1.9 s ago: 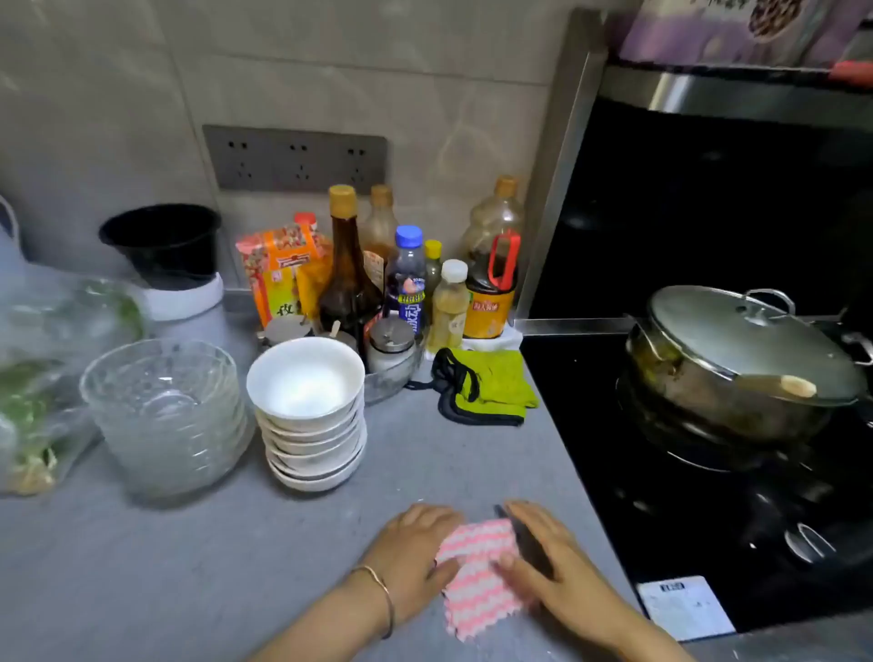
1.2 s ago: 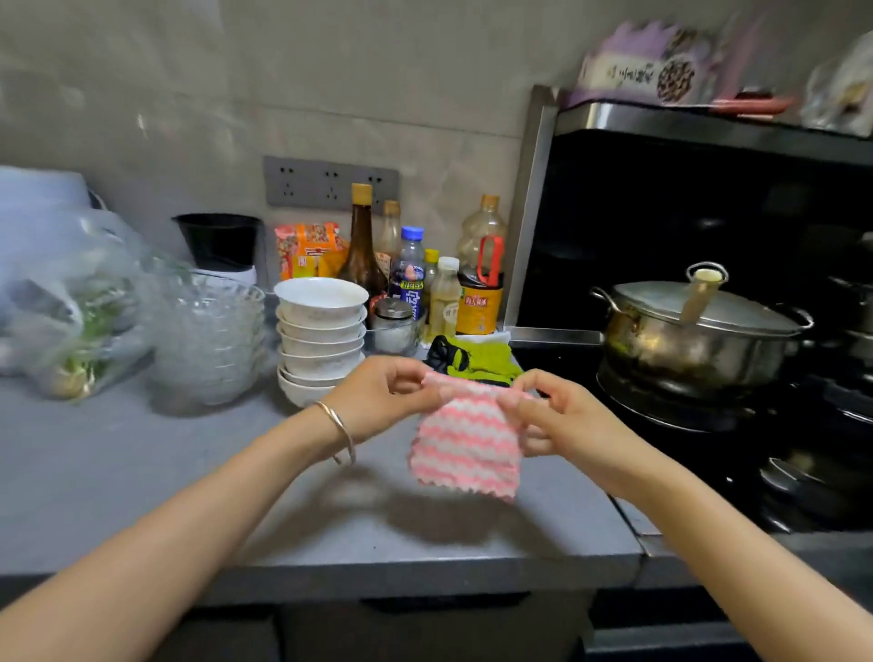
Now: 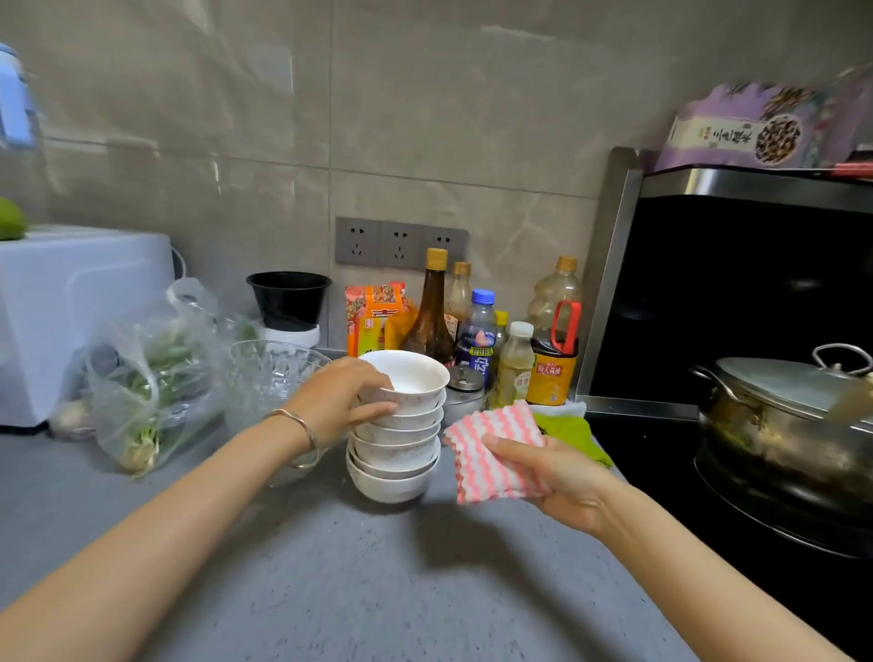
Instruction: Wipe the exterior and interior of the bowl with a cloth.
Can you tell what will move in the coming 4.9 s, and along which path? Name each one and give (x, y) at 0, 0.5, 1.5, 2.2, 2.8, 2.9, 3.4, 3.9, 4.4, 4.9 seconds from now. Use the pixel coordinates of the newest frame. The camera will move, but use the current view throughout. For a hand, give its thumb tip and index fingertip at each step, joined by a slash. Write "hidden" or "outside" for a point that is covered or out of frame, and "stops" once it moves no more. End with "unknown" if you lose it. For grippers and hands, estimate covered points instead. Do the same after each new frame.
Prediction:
pink and white striped cloth: (494, 455) (538, 422) (546, 486) (576, 477) (542, 495) (494, 506) (474, 495) (579, 484) (550, 495) (509, 519)
white ceramic bowl with patterned rim: (404, 382) (429, 349) hidden (527, 524) (510, 531) (490, 568) (485, 563) (509, 524) (500, 527) (495, 539)
left hand: (397, 401)/(394, 388) (430, 343)/(429, 350) (514, 431)/(529, 479) (483, 437)/(515, 478) (457, 415)/(480, 515) (451, 407)/(489, 493) (443, 429)/(489, 483) (434, 424)/(481, 474) (426, 406)/(464, 494) (443, 411)/(494, 495)
right hand: (479, 446)/(478, 442) (554, 383)/(526, 394) (536, 486)/(514, 418) (558, 428)/(520, 442) (551, 454)/(506, 433) (507, 491)/(483, 422) (492, 456)/(464, 400) (561, 407)/(537, 487) (548, 446)/(510, 409) (518, 466)/(494, 405)

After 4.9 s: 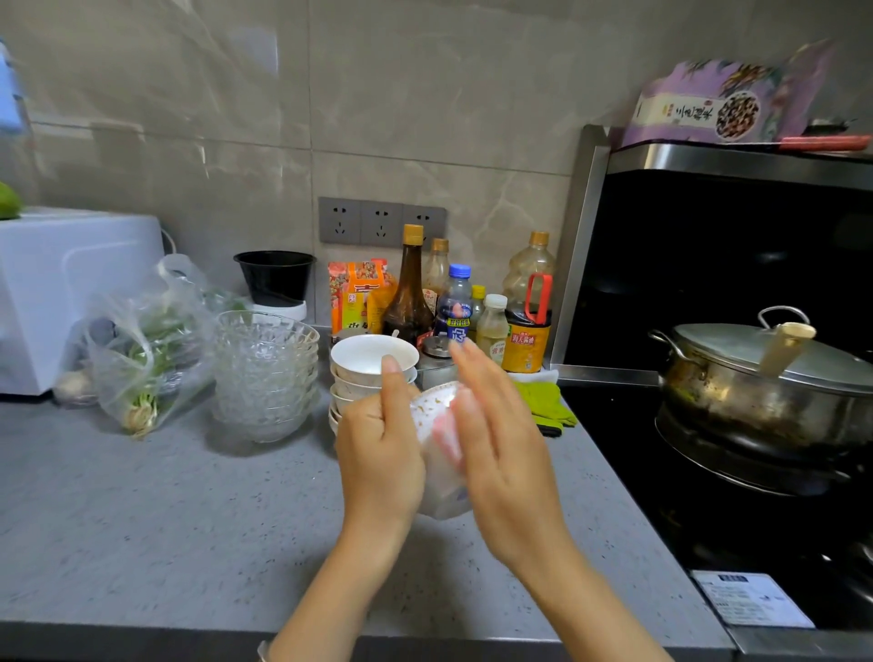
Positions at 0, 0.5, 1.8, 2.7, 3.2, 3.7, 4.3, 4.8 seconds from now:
pink and white striped cloth: (447, 434) (509, 421) (466, 424) (460, 445) (456, 439) (532, 427) (510, 458) (469, 469)
white ceramic bowl with patterned rim: (439, 453) (453, 461) (452, 477) (444, 460) (442, 453) (462, 449) (465, 441) (448, 432)
left hand: (394, 348)/(440, 420) (409, 373)/(439, 402) (436, 377)/(434, 452) (394, 368)/(426, 433) (391, 368)/(436, 412) (386, 360)/(433, 373) (462, 416)/(472, 424) (436, 424)/(453, 420)
right hand: (456, 392)/(437, 343) (499, 372)/(485, 429) (459, 379)/(438, 402) (468, 413)/(457, 362) (469, 400)/(452, 355) (525, 388)/(487, 400) (521, 404)/(519, 477) (451, 469)/(435, 439)

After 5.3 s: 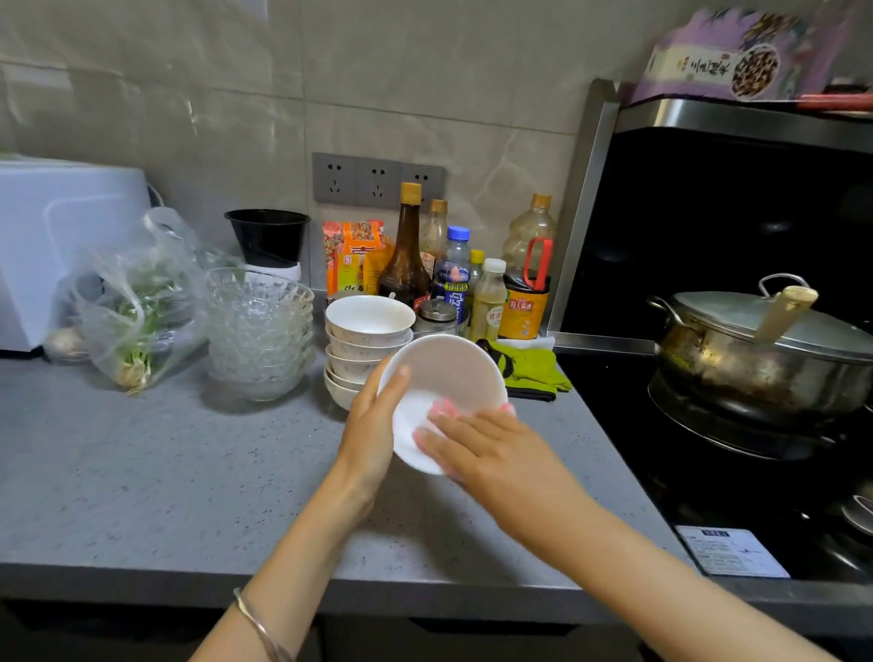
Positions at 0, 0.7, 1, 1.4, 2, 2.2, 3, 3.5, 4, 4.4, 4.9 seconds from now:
pink and white striped cloth: (446, 411) (435, 408) (448, 406) (451, 407) (443, 418) (462, 414) (457, 423) (442, 473) (429, 441) (439, 407) (436, 416)
white ceramic bowl with patterned rim: (442, 401) (457, 389) (451, 385) (447, 387) (457, 397) (449, 416) (448, 416) (461, 435) (445, 420) (452, 412) (452, 412)
left hand: (407, 365)/(423, 350) (423, 375)/(427, 354) (424, 378)/(424, 347) (419, 382)/(421, 356) (421, 381)/(427, 359) (420, 378)/(432, 360) (414, 382)/(429, 370) (430, 402)/(448, 398) (411, 393)/(427, 386) (416, 378)/(436, 365) (415, 379)/(433, 370)
right hand: (465, 493)/(430, 440) (417, 453)/(404, 424) (438, 471)/(419, 438) (442, 471)/(423, 443) (437, 458)/(417, 444) (491, 488)/(455, 448) (454, 474)/(438, 453) (431, 549)/(425, 481) (393, 547)/(397, 462) (395, 487)/(419, 408) (425, 519)/(431, 428)

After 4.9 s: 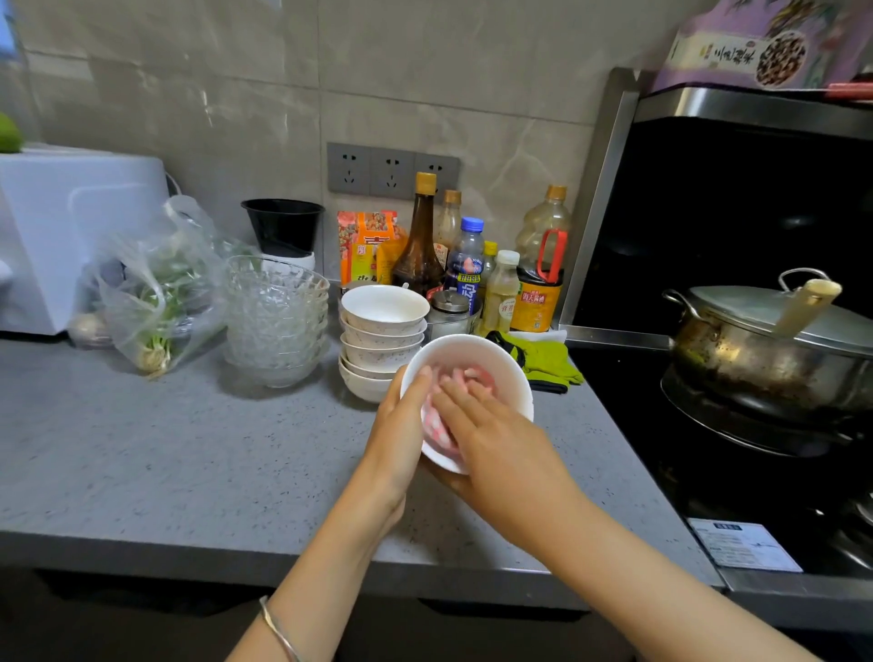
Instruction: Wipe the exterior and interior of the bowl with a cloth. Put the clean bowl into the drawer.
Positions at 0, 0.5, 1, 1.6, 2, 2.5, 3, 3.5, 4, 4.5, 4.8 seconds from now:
pink and white striped cloth: (450, 404) (501, 387) (528, 386) (471, 352) (485, 359) (526, 404) (533, 446) stops
white ceramic bowl with patterned rim: (467, 400) (451, 387) (449, 382) (439, 378) (450, 372) (462, 389) (450, 404) (534, 444) (640, 546) outside outside
left hand: (431, 367)/(449, 358) (401, 335)/(457, 363) (392, 333)/(444, 337) (399, 319)/(427, 323) (409, 318)/(439, 326) (417, 338)/(445, 348) (405, 356)/(438, 371) (505, 388)/(502, 376) (616, 507)/(620, 496) outside/(609, 648) outside/(590, 651)
right hand: (438, 504)/(445, 415) (434, 406)/(441, 407) (479, 364)/(483, 374) (473, 382)/(459, 328) (491, 389)/(476, 331) (534, 365)/(496, 350) (532, 393)/(516, 388) (551, 392)/(537, 388) (667, 600)/(695, 468) outside (726, 657)/(701, 642)

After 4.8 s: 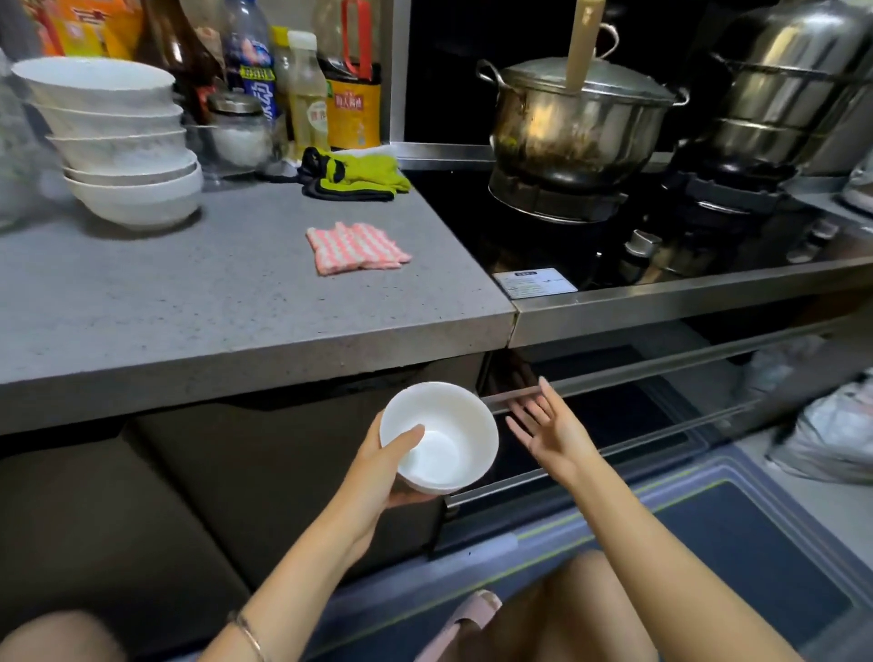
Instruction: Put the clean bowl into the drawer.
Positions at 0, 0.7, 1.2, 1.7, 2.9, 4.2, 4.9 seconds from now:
white ceramic bowl with patterned rim: (438, 437) (443, 436) (483, 457) (521, 474) (590, 422) (553, 444) (586, 423)
black drawer with steel handle and wire rack: (641, 399) (687, 421) (720, 445) (746, 499) (695, 465) stops
left hand: (423, 427)/(417, 401) (428, 427)/(423, 401) (468, 446)/(461, 419) (504, 462)/(496, 432) (589, 478)/(544, 418) (572, 496)/(545, 436) (570, 311)/(580, 303)
right hand: (532, 382)/(519, 382) (538, 419)/(535, 432) (566, 475)/(598, 480) (629, 555)/(635, 544) (593, 410)/(584, 412) (558, 429)/(561, 438) (597, 283)/(581, 281)

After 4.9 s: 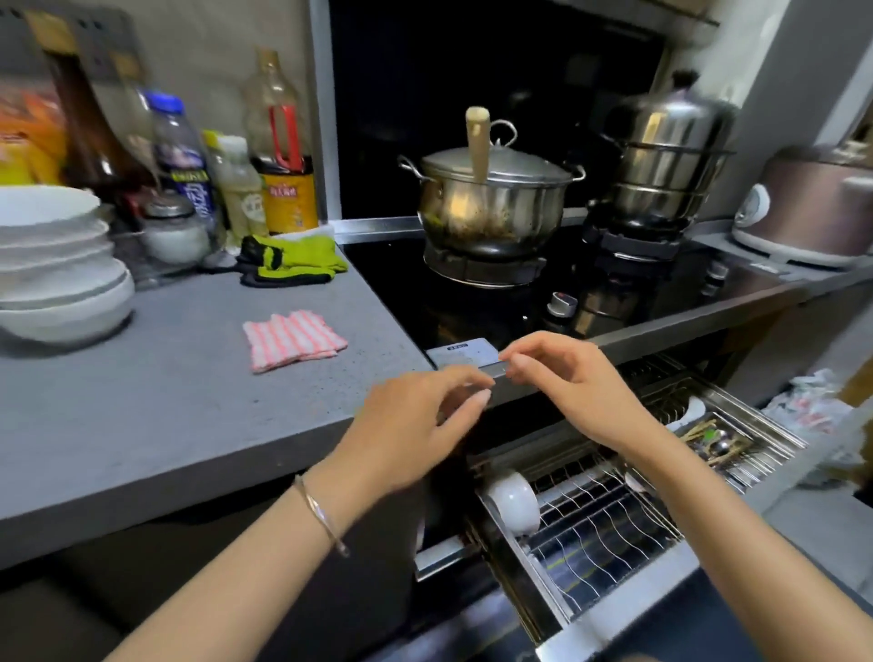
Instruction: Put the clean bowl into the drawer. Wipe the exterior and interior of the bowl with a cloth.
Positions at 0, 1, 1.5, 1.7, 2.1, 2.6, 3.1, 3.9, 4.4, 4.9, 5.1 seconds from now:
pink and white striped cloth: (292, 340) (272, 333) (173, 298) (180, 285) (197, 287) (209, 276) (234, 207) (256, 244) (284, 256) (265, 249) (218, 233)
white ceramic bowl with patterned rim: (41, 214) (41, 214) (41, 214) (41, 214) (52, 222) (46, 204) (177, 240) (200, 277) (189, 276) (200, 296) (178, 284)
left hand: (486, 395)/(497, 384) (177, 296)/(174, 267) (87, 220)/(106, 236) (121, 211)/(120, 217) (31, 235)/(43, 227) outside/(31, 198) (102, 165)/(149, 192) (60, 174)/(170, 266) (76, 167)/(120, 260) (106, 159)/(101, 254) (50, 133)/(90, 266)
right hand: (512, 361)/(497, 361) (237, 297)/(223, 325) (134, 231)/(143, 253) (79, 271)/(91, 270) (122, 267)/(130, 268) (137, 236)/(136, 246) (190, 166)/(163, 167) (197, 188)/(176, 172) (205, 177)/(191, 220) (192, 174)/(230, 260) (146, 167)/(125, 149)

